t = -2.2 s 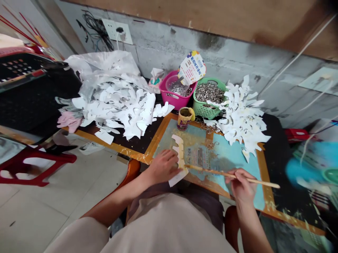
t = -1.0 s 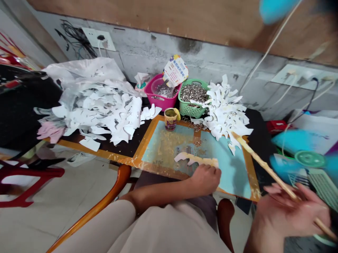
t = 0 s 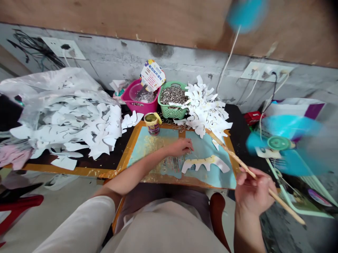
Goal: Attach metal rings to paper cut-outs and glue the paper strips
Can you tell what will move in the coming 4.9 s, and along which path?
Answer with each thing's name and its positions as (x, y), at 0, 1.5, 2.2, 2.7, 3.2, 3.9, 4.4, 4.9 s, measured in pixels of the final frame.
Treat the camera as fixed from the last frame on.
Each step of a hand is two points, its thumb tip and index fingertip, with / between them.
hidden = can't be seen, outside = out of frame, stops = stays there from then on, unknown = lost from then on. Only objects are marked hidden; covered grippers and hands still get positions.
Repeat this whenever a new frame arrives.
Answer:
left hand: (188, 150)/(192, 152) (189, 147)/(189, 145) (197, 154)/(202, 151) (197, 156)/(200, 154) (169, 127)/(169, 123) (193, 148)/(196, 147) (201, 159)/(205, 158) (200, 158)/(204, 160)

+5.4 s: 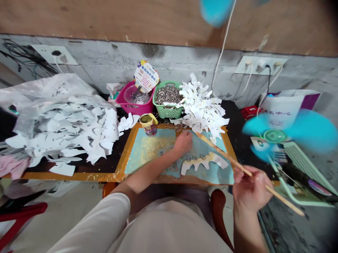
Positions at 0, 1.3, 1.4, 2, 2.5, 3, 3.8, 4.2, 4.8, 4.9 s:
long wooden glue brush: (249, 174) (251, 174) (251, 174) (254, 175) (261, 178) (273, 170) (149, 109) (157, 107) (150, 105) (150, 109)
white notched paper cut-out: hidden hidden hidden hidden hidden hidden (103, 147) (125, 135) (148, 160) (148, 160)
left hand: (188, 140)/(190, 138) (205, 151)/(208, 150) (205, 152)/(210, 150) (207, 154)/(210, 152) (207, 155)/(210, 152) (205, 153)/(211, 150) (97, 155)/(98, 148) (124, 148)/(126, 142) (156, 136)/(145, 122) (159, 131)/(150, 120)
right hand: (260, 175)/(247, 169) (263, 177)/(250, 170) (263, 177)/(250, 171) (265, 176)/(252, 170) (265, 170)/(254, 172) (289, 169)/(273, 169) (144, 110)/(150, 118) (149, 107)/(155, 115) (145, 108)/(152, 115) (144, 112)/(151, 118)

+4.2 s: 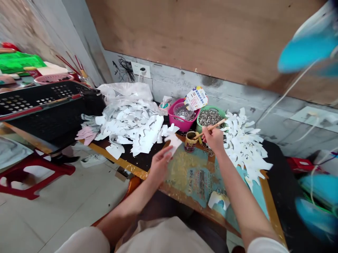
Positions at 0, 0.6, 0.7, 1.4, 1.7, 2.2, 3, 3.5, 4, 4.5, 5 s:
long wooden glue brush: (209, 129) (201, 125) (199, 128) (233, 144) (225, 163) (198, 165) (202, 196) (213, 212) (203, 161) (196, 126) (232, 130)
white notched paper cut-out: (173, 143) (183, 173) (183, 173) (183, 173) (183, 173) (181, 170) (181, 172) (182, 171) (183, 171) (181, 170) (180, 168)
left hand: (172, 154)/(172, 149) (192, 152)/(187, 135) (195, 148)/(190, 135) (190, 147)/(187, 131) (187, 151)/(184, 130) (175, 164)/(172, 153) (183, 179)/(175, 155) (185, 183)/(176, 155) (184, 180)/(177, 151) (179, 171)/(171, 151) (186, 197)/(187, 188)
right hand: (203, 127)/(204, 134) (196, 125)/(199, 133) (194, 129)/(197, 135) (236, 137)/(235, 143) (231, 158)/(228, 156) (197, 164)/(193, 163) (204, 199)/(195, 193) (217, 223)/(204, 216) unknown

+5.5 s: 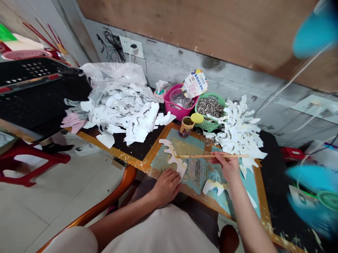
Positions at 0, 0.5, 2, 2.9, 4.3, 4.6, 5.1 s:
long wooden glue brush: (212, 156) (218, 157) (228, 166) (227, 173) (219, 170) (224, 174) (220, 171)
left hand: (181, 183)/(183, 180) (181, 183)/(183, 181) (176, 180)/(182, 178) (174, 180)/(177, 183) (180, 178)/(177, 166) stops
right hand: (217, 154)/(214, 154) (216, 149)/(214, 153) (227, 162)/(224, 165) (229, 170)/(226, 172) (217, 170)/(216, 170) (224, 174)/(223, 174) (219, 170)/(218, 171)

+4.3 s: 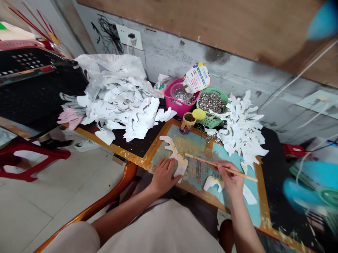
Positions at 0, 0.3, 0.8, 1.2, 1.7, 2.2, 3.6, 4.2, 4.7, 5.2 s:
long wooden glue brush: (221, 167) (226, 171) (222, 168) (219, 166) (222, 168) (226, 170) (230, 169) (229, 171) (247, 169) (206, 107)
right hand: (219, 168)/(218, 167) (226, 171)/(225, 172) (221, 168)/(219, 168) (217, 164)/(215, 166) (219, 165)/(217, 167) (221, 167)/(220, 169) (228, 168)/(226, 170) (227, 168)/(225, 170) (247, 166)/(246, 168) (201, 106)/(203, 112)

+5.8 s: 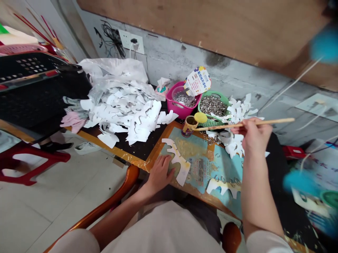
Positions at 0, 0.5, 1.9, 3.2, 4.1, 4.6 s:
long wooden glue brush: (243, 125) (227, 161) (212, 147) (205, 109) (208, 142) (205, 138)
left hand: (174, 167)/(173, 159) (184, 185)/(185, 176) (179, 169)/(177, 161) (174, 159)/(171, 149) (170, 152)/(169, 142) (170, 151)/(169, 142)
right hand: (242, 121)/(245, 126) (228, 157)/(229, 161) (212, 144)/(212, 147) (200, 110)/(202, 114) (207, 140)/(207, 140) (206, 136)/(206, 138)

